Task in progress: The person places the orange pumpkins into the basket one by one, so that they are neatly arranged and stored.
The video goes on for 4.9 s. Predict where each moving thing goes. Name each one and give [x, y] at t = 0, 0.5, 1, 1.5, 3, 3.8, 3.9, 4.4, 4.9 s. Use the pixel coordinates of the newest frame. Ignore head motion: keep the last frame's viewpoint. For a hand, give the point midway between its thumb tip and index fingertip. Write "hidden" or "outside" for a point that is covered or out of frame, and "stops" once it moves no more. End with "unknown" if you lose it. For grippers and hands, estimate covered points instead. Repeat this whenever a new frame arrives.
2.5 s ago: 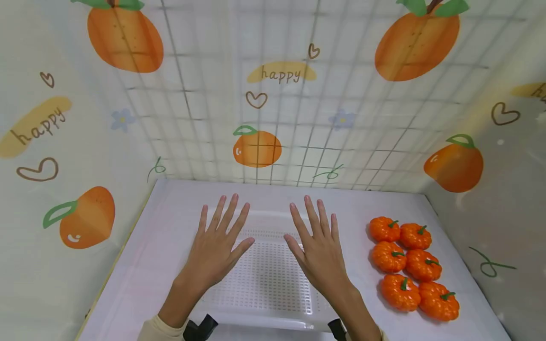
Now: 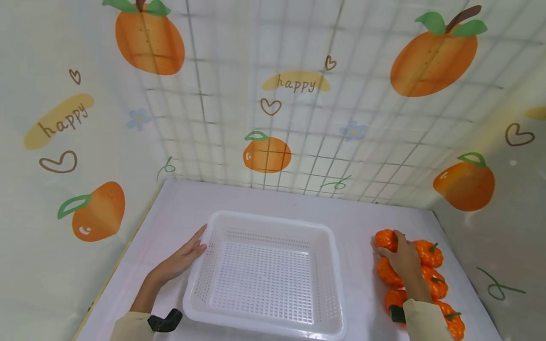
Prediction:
small orange pumpkin: [389, 242] [387, 234] [362, 214] [329, 206] [241, 242] [236, 247] stops
right hand: [400, 237] [398, 231] [375, 210] [343, 205] [258, 243] [253, 247] [252, 248] [252, 249] [250, 243]

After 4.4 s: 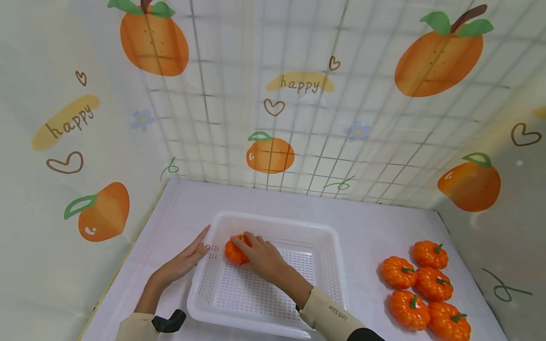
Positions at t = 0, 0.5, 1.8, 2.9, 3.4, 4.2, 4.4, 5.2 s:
small orange pumpkin: [398, 272] [398, 272] [398, 272] [398, 272] [396, 271] [395, 266] [392, 261] [371, 235]
right hand: [255, 249] [254, 243] [345, 207] [401, 249] [400, 258] [399, 257] [398, 251] [378, 229]

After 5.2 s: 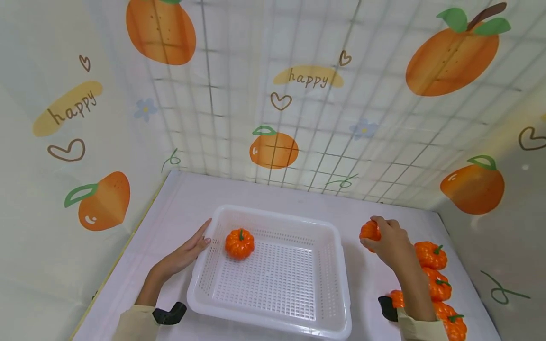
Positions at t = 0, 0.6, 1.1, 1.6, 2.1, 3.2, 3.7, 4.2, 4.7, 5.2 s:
small orange pumpkin: [375, 234] [346, 223] [310, 222] [284, 229] [271, 239] [270, 246] stops
right hand: [379, 228] [352, 218] [317, 220] [292, 229] [280, 239] [279, 245] [279, 244] [285, 239] [301, 235] [327, 223]

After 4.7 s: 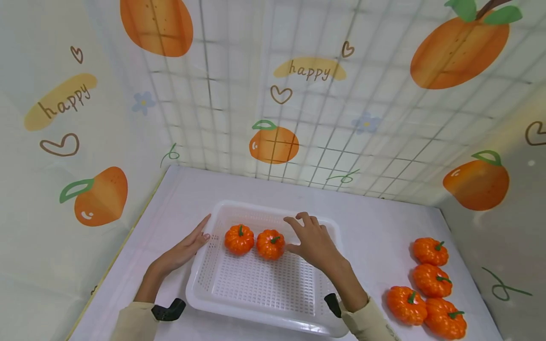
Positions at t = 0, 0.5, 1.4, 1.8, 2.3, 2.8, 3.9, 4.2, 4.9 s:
small orange pumpkin: [430, 252] [430, 252] [430, 252] [430, 252] [430, 252] [430, 247] [427, 241] [420, 232] [393, 214]
right hand: [301, 231] [328, 219] [396, 227] [419, 234] [428, 239] [431, 242] [430, 235] [424, 226] [397, 210]

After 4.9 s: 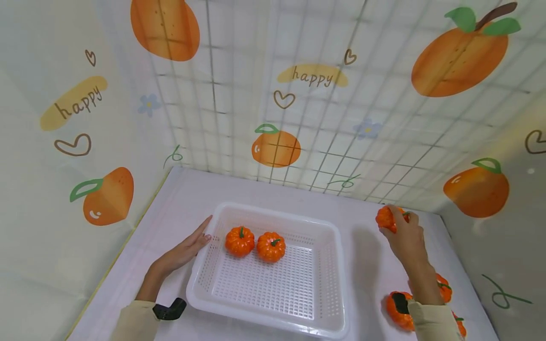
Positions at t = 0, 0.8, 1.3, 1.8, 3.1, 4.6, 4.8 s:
small orange pumpkin: [392, 219] [344, 212] [323, 216] [305, 233] [292, 259] [297, 256] [297, 256]
right hand: [397, 215] [352, 212] [331, 218] [314, 234] [302, 255] [383, 249] [402, 257]

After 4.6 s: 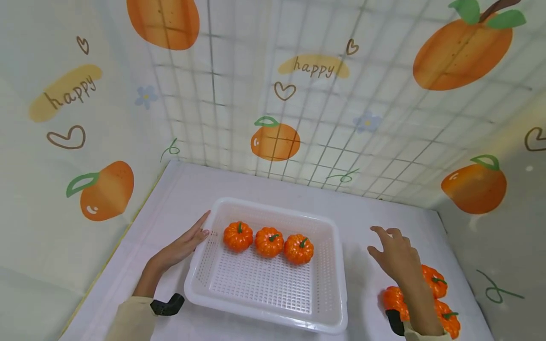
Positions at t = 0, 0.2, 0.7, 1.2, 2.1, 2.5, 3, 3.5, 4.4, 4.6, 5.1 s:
small orange pumpkin: [431, 281] [431, 281] [431, 281] [428, 273] [424, 266] [408, 245] [384, 228] [360, 221] [310, 216] [297, 216] [266, 220]
right hand: [383, 238] [402, 244] [428, 258] [432, 267] [430, 263] [416, 243] [393, 228] [368, 221] [320, 221] [308, 221] [279, 227]

